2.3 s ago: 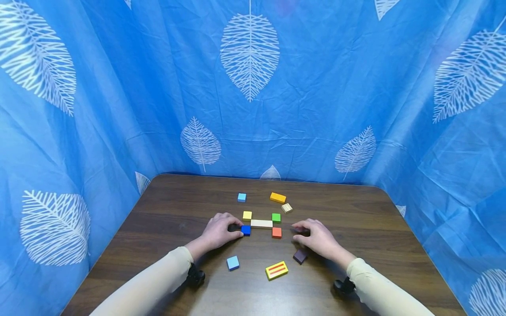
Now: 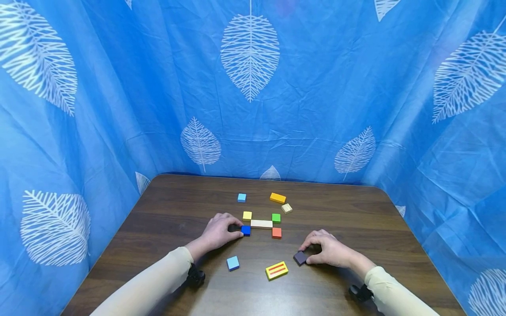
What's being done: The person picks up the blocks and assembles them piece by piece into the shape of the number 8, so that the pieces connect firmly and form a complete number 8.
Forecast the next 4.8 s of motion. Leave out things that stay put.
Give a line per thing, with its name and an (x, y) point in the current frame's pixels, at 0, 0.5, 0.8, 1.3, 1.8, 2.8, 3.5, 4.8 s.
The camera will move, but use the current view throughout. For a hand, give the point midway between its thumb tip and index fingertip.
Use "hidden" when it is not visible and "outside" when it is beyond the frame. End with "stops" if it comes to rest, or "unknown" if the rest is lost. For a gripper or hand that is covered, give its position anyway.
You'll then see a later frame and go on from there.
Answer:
dark purple square block: (300, 258) (300, 258) (295, 252) (282, 245) (277, 244) stops
right hand: (305, 258) (304, 258) (301, 254) (288, 248) (283, 249) stops

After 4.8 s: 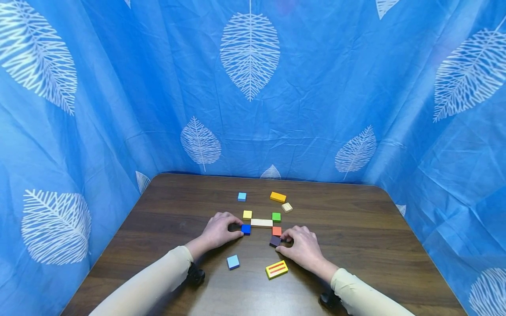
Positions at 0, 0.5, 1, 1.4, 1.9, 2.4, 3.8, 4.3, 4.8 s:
light blue square block: (233, 262) (233, 262) (233, 262) (233, 262) (233, 262) (233, 261) (245, 242) stops
left hand: (244, 231) (244, 231) (238, 226) (233, 231) (232, 261) (230, 267) (242, 246) stops

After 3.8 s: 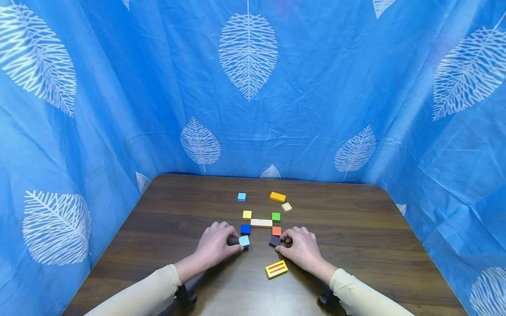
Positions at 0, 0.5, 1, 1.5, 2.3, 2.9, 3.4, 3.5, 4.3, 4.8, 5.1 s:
right hand: (280, 247) (281, 247) (280, 246) (280, 246) (280, 246) (280, 246) (280, 246) (280, 247) (284, 243) (284, 249) (284, 261)

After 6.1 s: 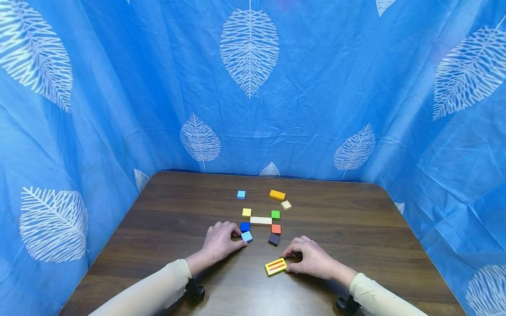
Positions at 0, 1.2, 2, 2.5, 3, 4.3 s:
yellow block with red stripes: (276, 267) (273, 255) (263, 249) (261, 248) stops
right hand: (285, 266) (283, 259) (273, 253) (270, 252) stops

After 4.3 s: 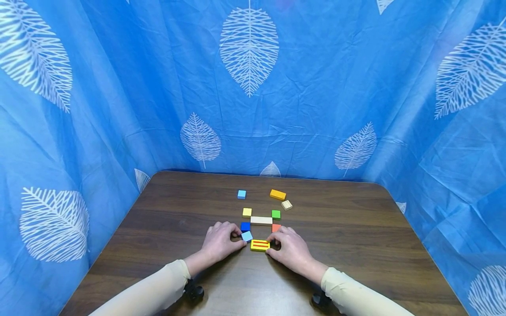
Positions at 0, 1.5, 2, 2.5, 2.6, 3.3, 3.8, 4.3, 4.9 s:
left hand: (244, 241) (243, 241) (239, 228) (237, 219) (237, 218) (243, 211) stops
right hand: (269, 249) (272, 246) (281, 236) (289, 224) (290, 221) (293, 210) stops

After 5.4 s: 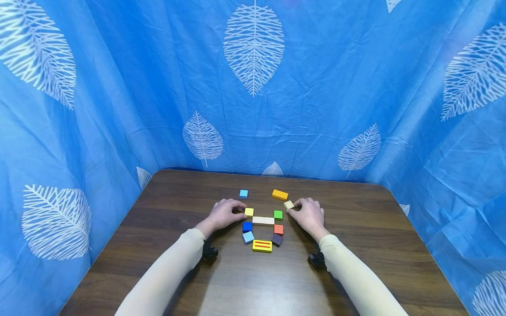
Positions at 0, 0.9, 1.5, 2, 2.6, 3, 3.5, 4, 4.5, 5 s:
small cream square block: (289, 205) (288, 205) (289, 205) (288, 205) (283, 205) (279, 205) stops
right hand: (293, 210) (293, 210) (293, 209) (294, 208) (287, 206) (284, 206) stops

